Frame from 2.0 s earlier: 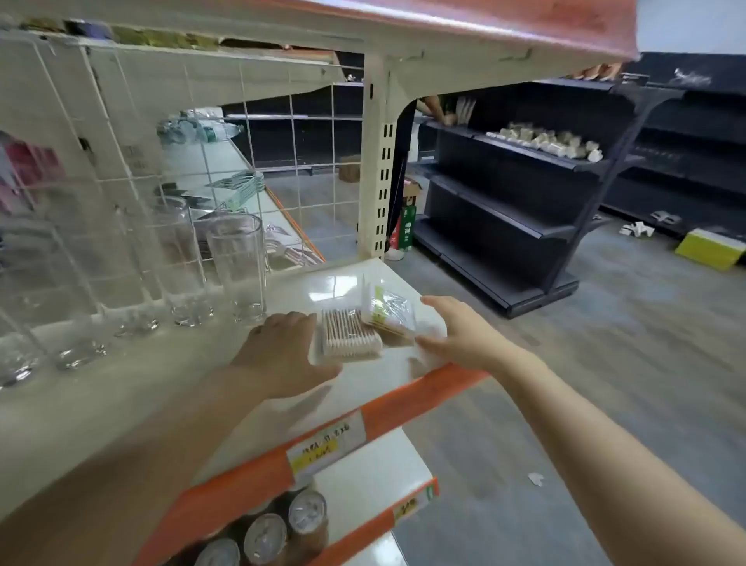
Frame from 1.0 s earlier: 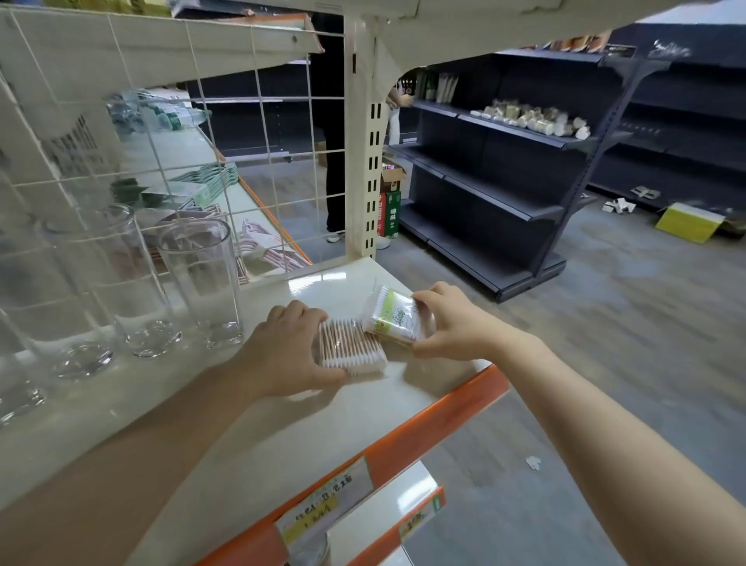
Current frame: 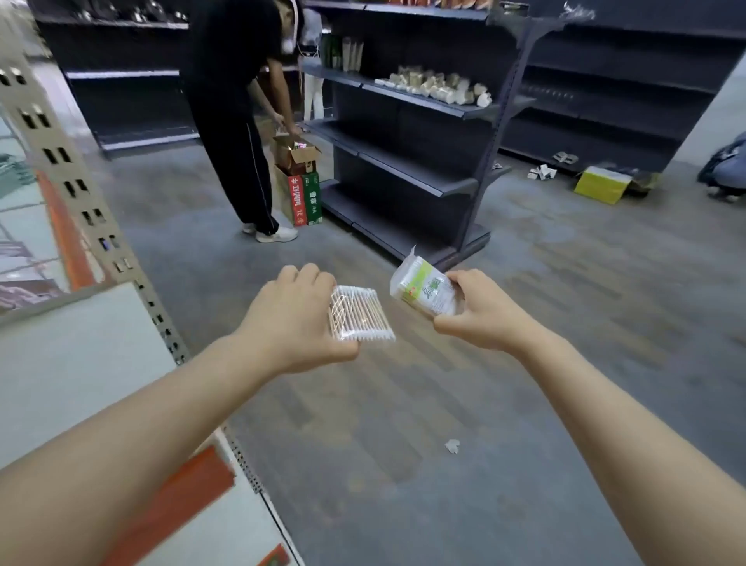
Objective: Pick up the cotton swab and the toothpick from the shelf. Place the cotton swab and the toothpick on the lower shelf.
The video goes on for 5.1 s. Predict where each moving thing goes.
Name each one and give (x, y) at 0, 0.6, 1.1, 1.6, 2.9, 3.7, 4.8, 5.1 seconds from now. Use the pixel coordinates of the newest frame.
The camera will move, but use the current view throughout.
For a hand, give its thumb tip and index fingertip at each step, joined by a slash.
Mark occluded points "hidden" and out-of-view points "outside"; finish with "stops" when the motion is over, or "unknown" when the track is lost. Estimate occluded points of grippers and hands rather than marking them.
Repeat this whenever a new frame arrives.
flat cotton swab bag with green label: (359, 315) (457, 315) (452, 275) (438, 239) (436, 166) (423, 140) (425, 99) (427, 87)
rounded cotton swab pack with green label: (424, 287) (512, 294) (505, 261) (493, 227) (474, 162) (457, 131) (454, 94) (457, 85)
left hand: (365, 335)/(340, 284) (467, 330)/(439, 295) (461, 287)/(439, 256) (448, 246)/(427, 224) (442, 167)/(429, 156) (428, 139)/(417, 133) (427, 99)/(420, 94) (427, 87)/(422, 82)
right hand: (435, 322)/(448, 307) (519, 326)/(533, 312) (512, 284)/(515, 269) (496, 244)/(500, 234) (476, 171)/(478, 163) (457, 137)/(462, 133) (451, 101)/(456, 96) (453, 92)/(461, 83)

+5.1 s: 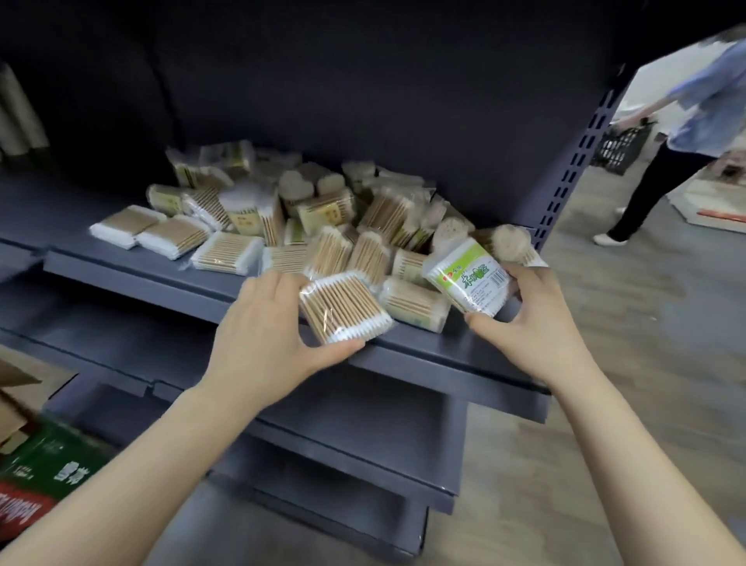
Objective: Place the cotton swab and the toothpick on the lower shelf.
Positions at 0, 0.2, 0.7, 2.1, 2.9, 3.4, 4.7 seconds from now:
flat cotton swab bag with green label: (345, 308) (348, 273) (354, 229) (325, 222) stops
rounded cotton swab pack with green label: (469, 278) (451, 258) (417, 250) (421, 256) (425, 254) (425, 254) (397, 245)
heart-shaped toothpick box: (508, 242) (508, 242) (508, 242) (508, 240) (506, 251) (500, 243) (488, 239)
left hand: (360, 342)/(310, 287) (349, 293)/(306, 241) (353, 232)/(308, 189) (417, 248)/(414, 233) (457, 300)/(446, 266) (448, 316)/(443, 269) (401, 302)/(417, 251)
right hand: (467, 315)/(480, 266) (446, 294)/(466, 245) (406, 277)/(440, 238) (478, 251)/(486, 241) (524, 250)/(528, 240) (511, 236)/(511, 231) (489, 225)/(494, 225)

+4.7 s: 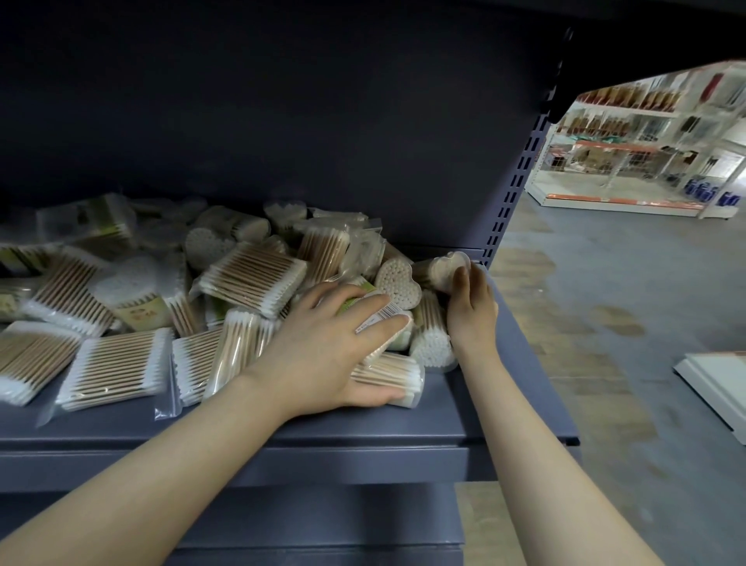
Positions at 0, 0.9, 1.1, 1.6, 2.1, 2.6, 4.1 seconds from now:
rounded cotton swab pack with green label: (375, 313) (351, 315) (345, 316) (326, 319) (307, 318) (303, 316) (278, 327)
heart-shaped toothpick box: (446, 271) (432, 272) (430, 272) (414, 273) (406, 272) (401, 273) (388, 276)
left hand: (400, 386)/(400, 315) (373, 386)/(375, 317) (367, 386)/(371, 314) (346, 390)/(352, 318) (329, 388)/(337, 314) (325, 392)/(332, 315) (269, 461)/(262, 417)
right hand: (461, 265)/(457, 259) (443, 267)/(439, 263) (438, 265)/(436, 264) (422, 270)/(424, 264) (415, 272)/(419, 264) (407, 269)/(415, 265) (362, 359)/(350, 322)

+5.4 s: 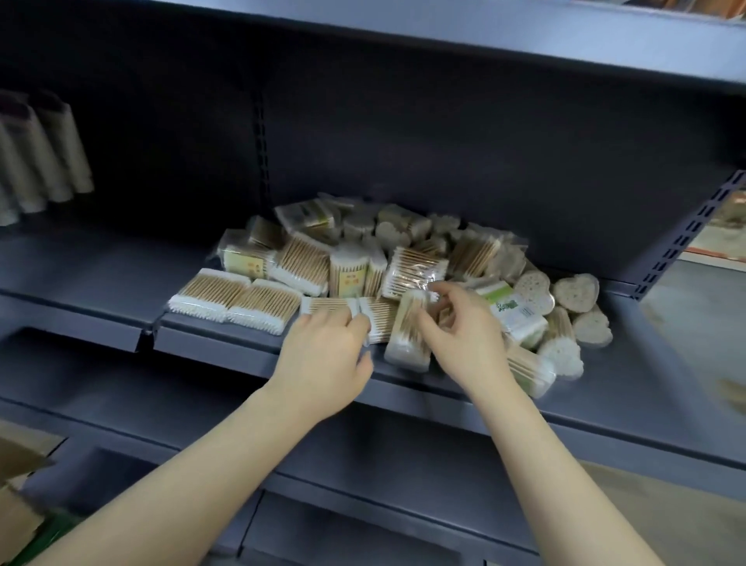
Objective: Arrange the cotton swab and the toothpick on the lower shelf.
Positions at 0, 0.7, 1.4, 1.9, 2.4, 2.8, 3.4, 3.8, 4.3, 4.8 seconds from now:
flat cotton swab bag with green label: (414, 273) (413, 276) (413, 283) (411, 286) (420, 271) (431, 259) (488, 308) (525, 323) (590, 334) (648, 337)
left hand: (357, 364)/(351, 348) (360, 306)/(355, 284) (370, 289)/(361, 276) (410, 309)/(380, 286) (416, 308)/(381, 265) (416, 307)/(388, 284) (459, 330)/(448, 294) (521, 335)/(492, 303) (565, 338)/(553, 302) (651, 316)/(634, 341)
right hand: (415, 307)/(426, 279) (438, 258)/(428, 236) (420, 269)/(410, 251) (420, 272)/(412, 257) (435, 249)/(425, 234) (454, 240)/(443, 221) (519, 301)/(499, 278) (557, 346)/(560, 317) (630, 368)/(654, 342) (688, 368)/(712, 348)

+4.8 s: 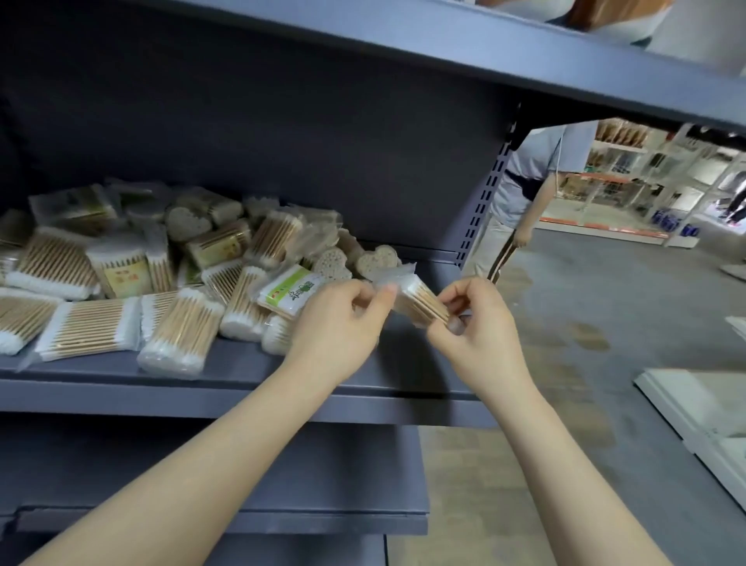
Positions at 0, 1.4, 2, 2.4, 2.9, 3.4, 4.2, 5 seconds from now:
flat cotton swab bag with green label: (417, 299) (423, 307) (413, 299) (417, 308) (440, 310) (439, 306) (443, 280) (434, 254)
heart-shaped toothpick box: (378, 261) (378, 261) (378, 261) (381, 264) (379, 265) (384, 265) (393, 269) hidden
left hand: (393, 279)/(387, 305) (399, 279)/(411, 274) (385, 272)/(403, 258) (380, 276)/(391, 251) (373, 279)/(380, 259) (391, 263)/(395, 242) (410, 259)/(411, 245) (411, 259)/(404, 261)
right hand: (434, 322)/(439, 302) (450, 328)/(436, 303) (436, 323)/(434, 305) (434, 326)/(431, 310) (449, 326)/(455, 300) (453, 310)/(450, 275) (463, 281)/(454, 255) (452, 256)/(445, 233)

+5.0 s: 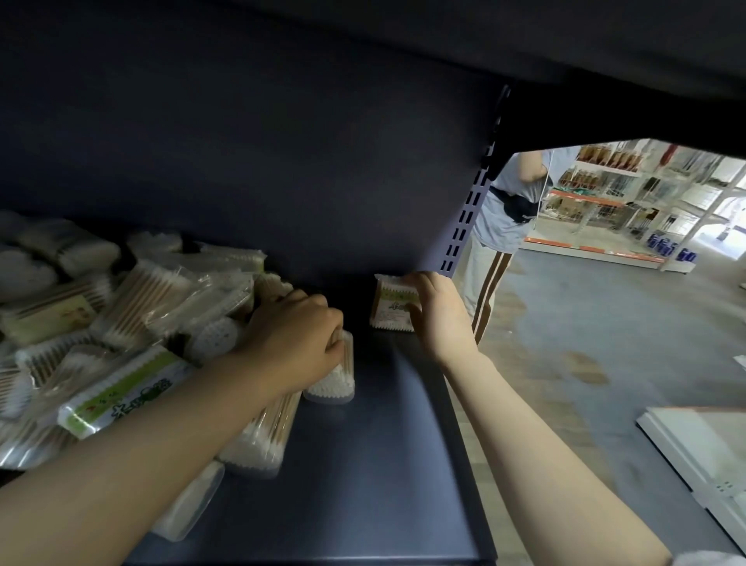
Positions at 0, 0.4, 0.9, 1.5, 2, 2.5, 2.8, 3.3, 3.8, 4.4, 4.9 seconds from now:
rounded cotton swab pack with green label: (126, 391) (126, 391) (126, 391) (126, 391) (126, 391) (126, 391) (138, 407) (133, 414) (139, 402) (267, 380) (297, 393)
left hand: (349, 324)/(344, 323) (350, 326)/(344, 322) (352, 325)/(345, 321) (292, 296)/(296, 290) (145, 319)/(174, 307) (15, 389)/(57, 388) (36, 418)/(59, 406) (40, 407)/(53, 381) (5, 416)/(42, 382) (128, 384)/(155, 351) (248, 379)/(250, 376)
right hand: (416, 310)/(408, 279) (408, 313)/(405, 273) (399, 315)/(406, 267) (385, 331)/(371, 297) (343, 340)/(329, 307) (166, 405)/(195, 366) (179, 417)/(200, 370) (141, 437)/(195, 362) (126, 459)/(187, 331) (239, 444)/(317, 329) (263, 449)/(334, 362)

